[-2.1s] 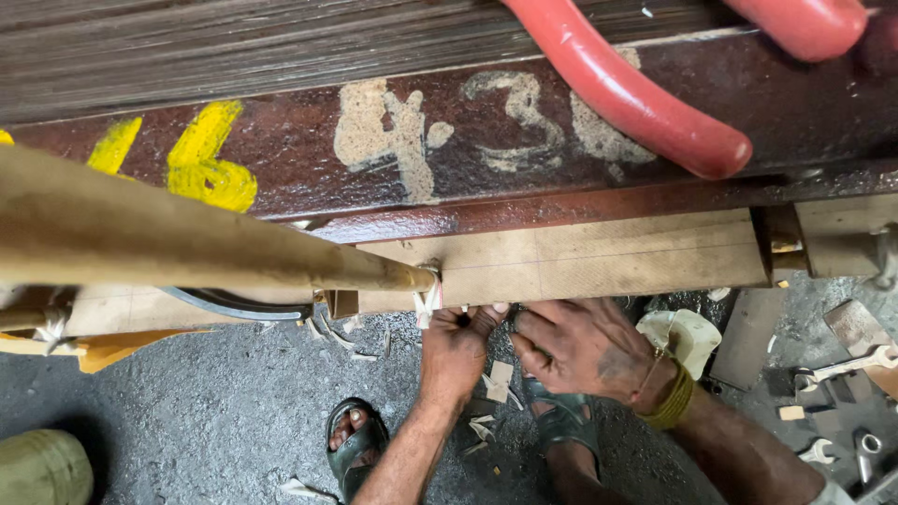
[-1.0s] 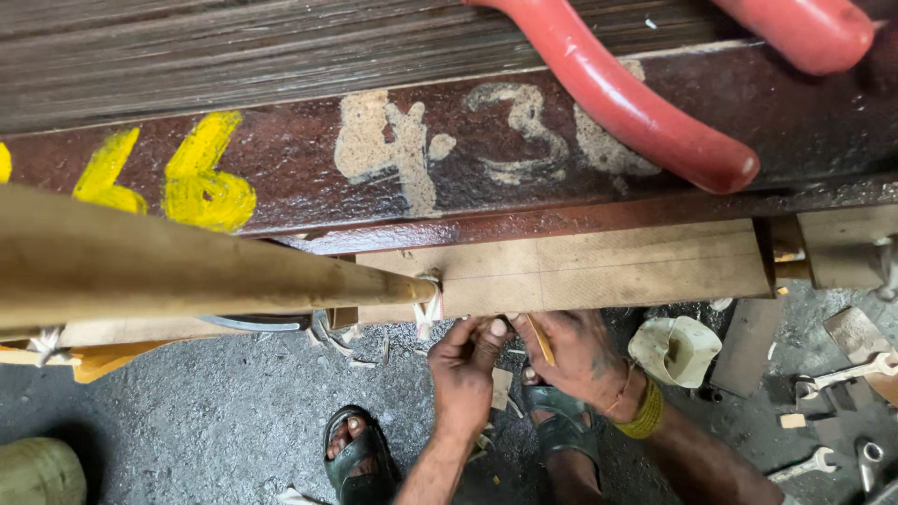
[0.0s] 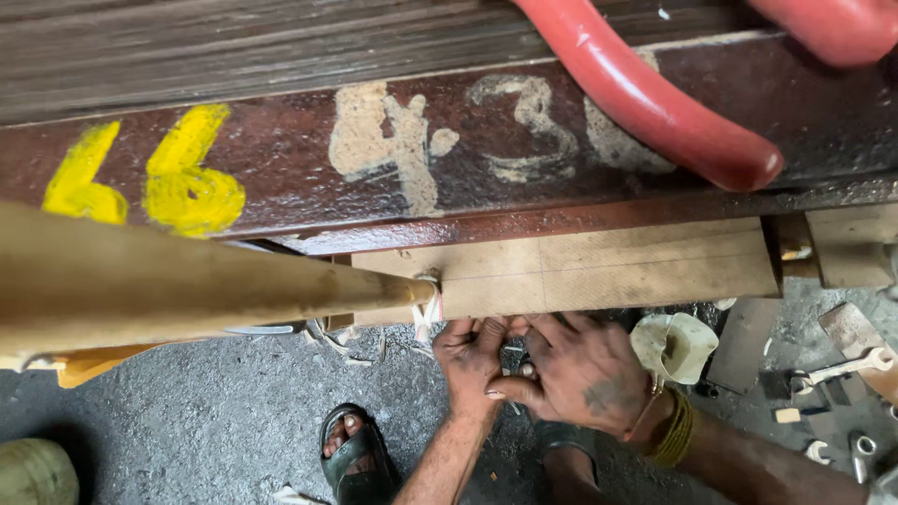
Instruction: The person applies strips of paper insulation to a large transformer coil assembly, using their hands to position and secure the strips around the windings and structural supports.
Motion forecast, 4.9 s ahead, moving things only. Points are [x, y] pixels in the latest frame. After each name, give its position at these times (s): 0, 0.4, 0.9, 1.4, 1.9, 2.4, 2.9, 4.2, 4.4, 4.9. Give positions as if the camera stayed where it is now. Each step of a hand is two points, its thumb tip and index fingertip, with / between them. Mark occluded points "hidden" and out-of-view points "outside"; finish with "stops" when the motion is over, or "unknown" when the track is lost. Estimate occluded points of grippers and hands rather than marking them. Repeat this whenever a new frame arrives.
narrow yellow-tan paper strip: hidden hidden hidden [532, 344] [538, 326] hidden hidden [525, 332] hidden hidden
left hand: [497, 310]/[503, 301] [499, 318]/[502, 310] [505, 310]/[515, 317] [511, 310]/[520, 312] [510, 325]/[502, 302] [502, 316]/[492, 309] [507, 320]/[502, 312] [504, 317]/[504, 313] [509, 330]/[503, 309] [507, 316]/[500, 307]
right hand: [498, 397]/[543, 333] [491, 387]/[521, 330] [530, 332]/[537, 304] [535, 337]/[545, 320] [551, 315]/[537, 302] [540, 399]/[550, 387] [518, 385]/[524, 354] [539, 334]/[532, 334] [543, 316]/[535, 310] [530, 395]/[545, 382]

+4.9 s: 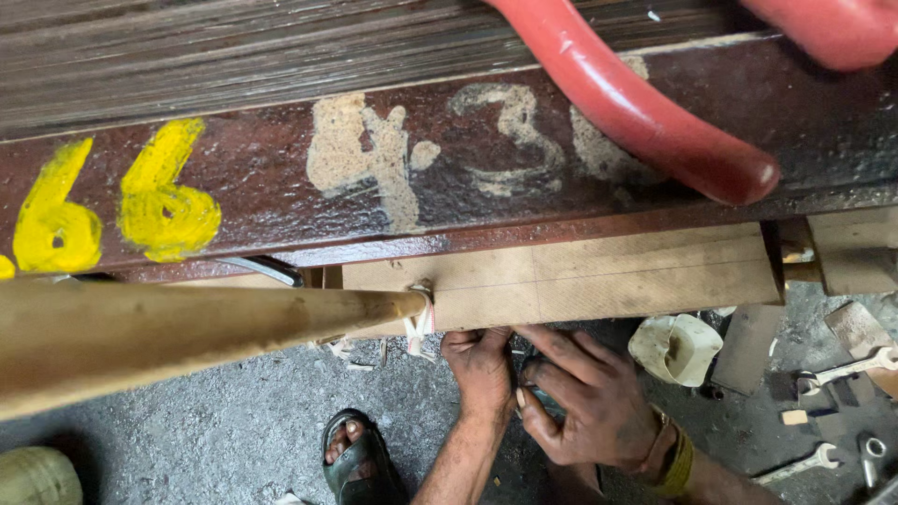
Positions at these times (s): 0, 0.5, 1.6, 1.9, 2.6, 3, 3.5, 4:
left hand: [507, 315]/[500, 307] [506, 317]/[498, 315] [484, 331]/[476, 315] [510, 343]/[500, 314] [504, 316]/[505, 311] [511, 342]/[511, 328] [499, 322]/[494, 309] [501, 326]/[494, 319]
right hand: [530, 397]/[546, 384] [531, 381]/[543, 364] [526, 332]/[525, 307] [521, 318]/[524, 317] [530, 345]/[535, 325] [518, 322]/[524, 301] [528, 340]/[531, 307] [657, 385]/[685, 347]

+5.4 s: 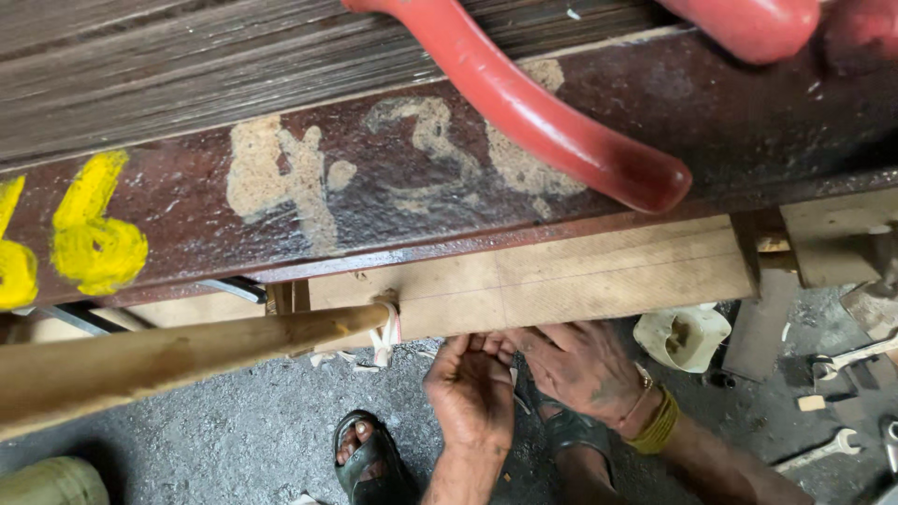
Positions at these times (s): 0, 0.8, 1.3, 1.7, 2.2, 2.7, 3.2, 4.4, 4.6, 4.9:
left hand: [457, 329]/[476, 317] [438, 333]/[460, 324] [441, 340]/[455, 325] [445, 338]/[461, 321] [441, 340]/[454, 322] [450, 339]/[464, 329] [452, 337]/[470, 335] [492, 324]/[486, 319] [493, 321]/[488, 317] [492, 323]/[495, 314]
right hand: [529, 357]/[505, 320] [539, 352]/[515, 338] [532, 326]/[510, 297] [547, 355]/[532, 337] [550, 328]/[551, 293] [535, 337]/[522, 313] [511, 328]/[507, 308] [513, 324]/[511, 314] [537, 335]/[555, 314] [518, 334]/[531, 313]

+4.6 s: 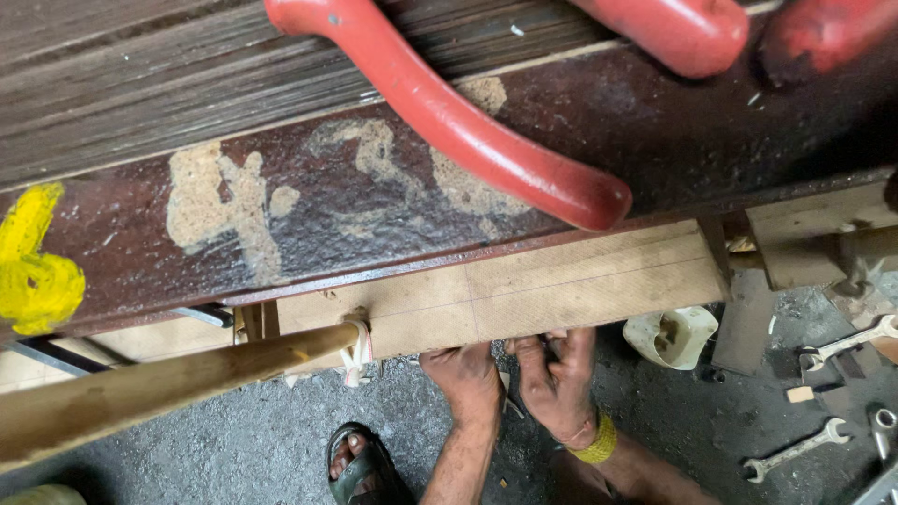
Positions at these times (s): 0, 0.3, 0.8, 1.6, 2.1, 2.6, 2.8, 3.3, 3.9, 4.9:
left hand: [484, 323]/[479, 318] [482, 325]/[486, 316] [473, 333]/[479, 307] [473, 315]/[456, 303] [496, 335]/[480, 314] [488, 318]/[486, 319] [510, 321]/[492, 310] [453, 371]/[459, 395] outside outside
right hand: [526, 336]/[544, 314] [507, 336]/[519, 314] [502, 336]/[506, 311] [556, 381]/[580, 337] [558, 382]/[581, 337] [573, 387]/[594, 344] [591, 396]/[617, 352] outside/[765, 463] outside outside

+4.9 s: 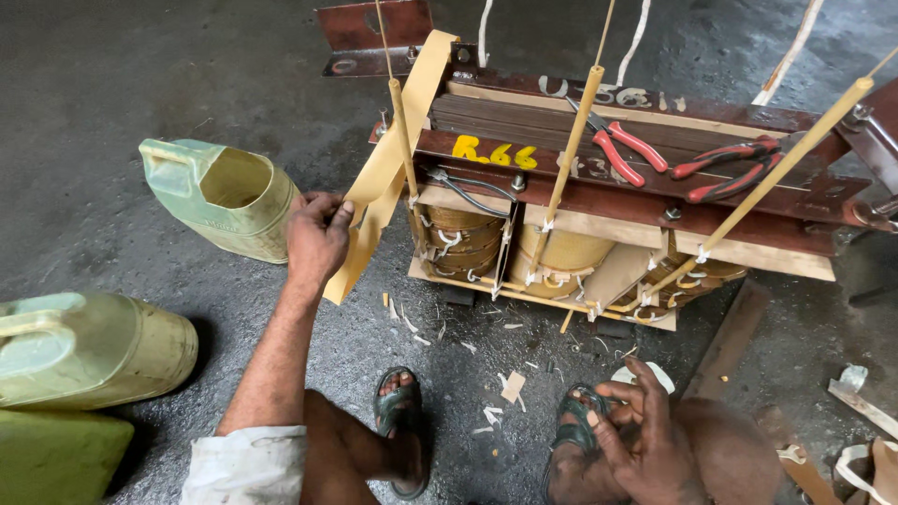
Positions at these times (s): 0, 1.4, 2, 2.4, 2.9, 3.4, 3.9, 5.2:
long tan insulation paper strip: [370, 189] [358, 422] [426, 458] [450, 454] [473, 452] [398, 475] stops
short folded tan paper strip: hidden hidden hidden hidden [559, 359] [615, 438] [615, 435] [631, 437]
left hand: [348, 205]/[344, 198] [272, 452]/[256, 425] [401, 488]/[380, 417] [460, 438]/[462, 439] [461, 428]/[424, 377] [587, 431]/[589, 432] [569, 421]/[585, 412] [602, 432]/[571, 428]
right hand: [596, 421]/[631, 357] [436, 440]/[416, 384] [492, 455]/[461, 387] [542, 382]/[528, 340] [586, 361]/[594, 317] [658, 449]/[679, 400] [674, 457]/[682, 430] [677, 445]/[724, 410]

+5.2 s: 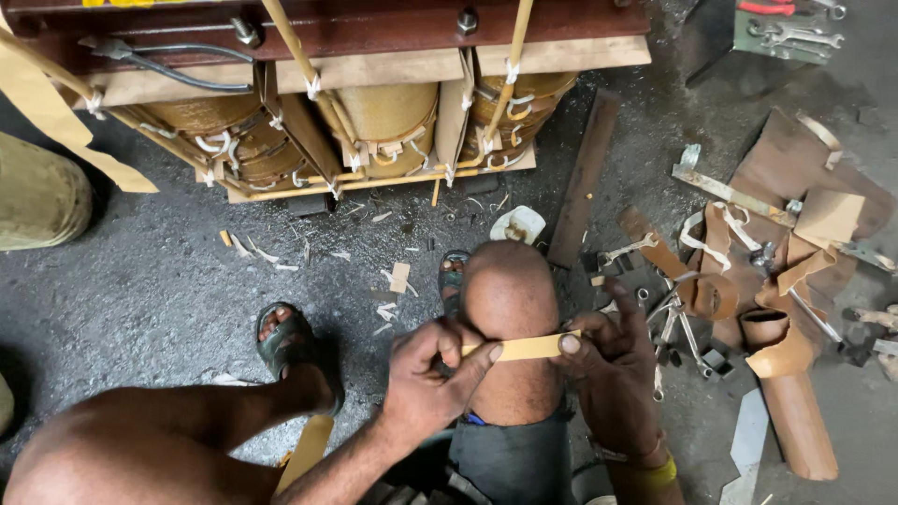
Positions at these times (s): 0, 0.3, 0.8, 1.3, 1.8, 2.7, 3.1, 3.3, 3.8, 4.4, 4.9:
small white plastic glue tub: [518, 227] [518, 227] [518, 227] [518, 227] [518, 227] [518, 227] [497, 220] [421, 227] [310, 242] [315, 255] [305, 256]
short folded tan paper strip: [523, 346] [518, 347] [634, 330] [516, 419] [549, 369] [263, 321] [205, 311] [261, 308] [302, 291] [298, 273] [286, 279]
left hand: [492, 353]/[457, 363] [477, 349]/[450, 317] [507, 361]/[465, 312] [521, 445]/[531, 418] [406, 373]/[421, 364] [171, 287]/[174, 284] [199, 292]/[211, 293] [257, 284]/[271, 285] [295, 266]/[307, 263] [279, 252]/[284, 238] [274, 262]/[281, 243]
right hand: [570, 338]/[613, 280] [571, 343]/[608, 287] [628, 332]/[665, 283] [549, 412]/[615, 332] [619, 367]/[689, 259] [524, 260]/[541, 226] [525, 263]/[534, 248] [472, 274]/[479, 259] [399, 277]/[390, 268] [406, 286]/[395, 267] [401, 281]/[391, 269]

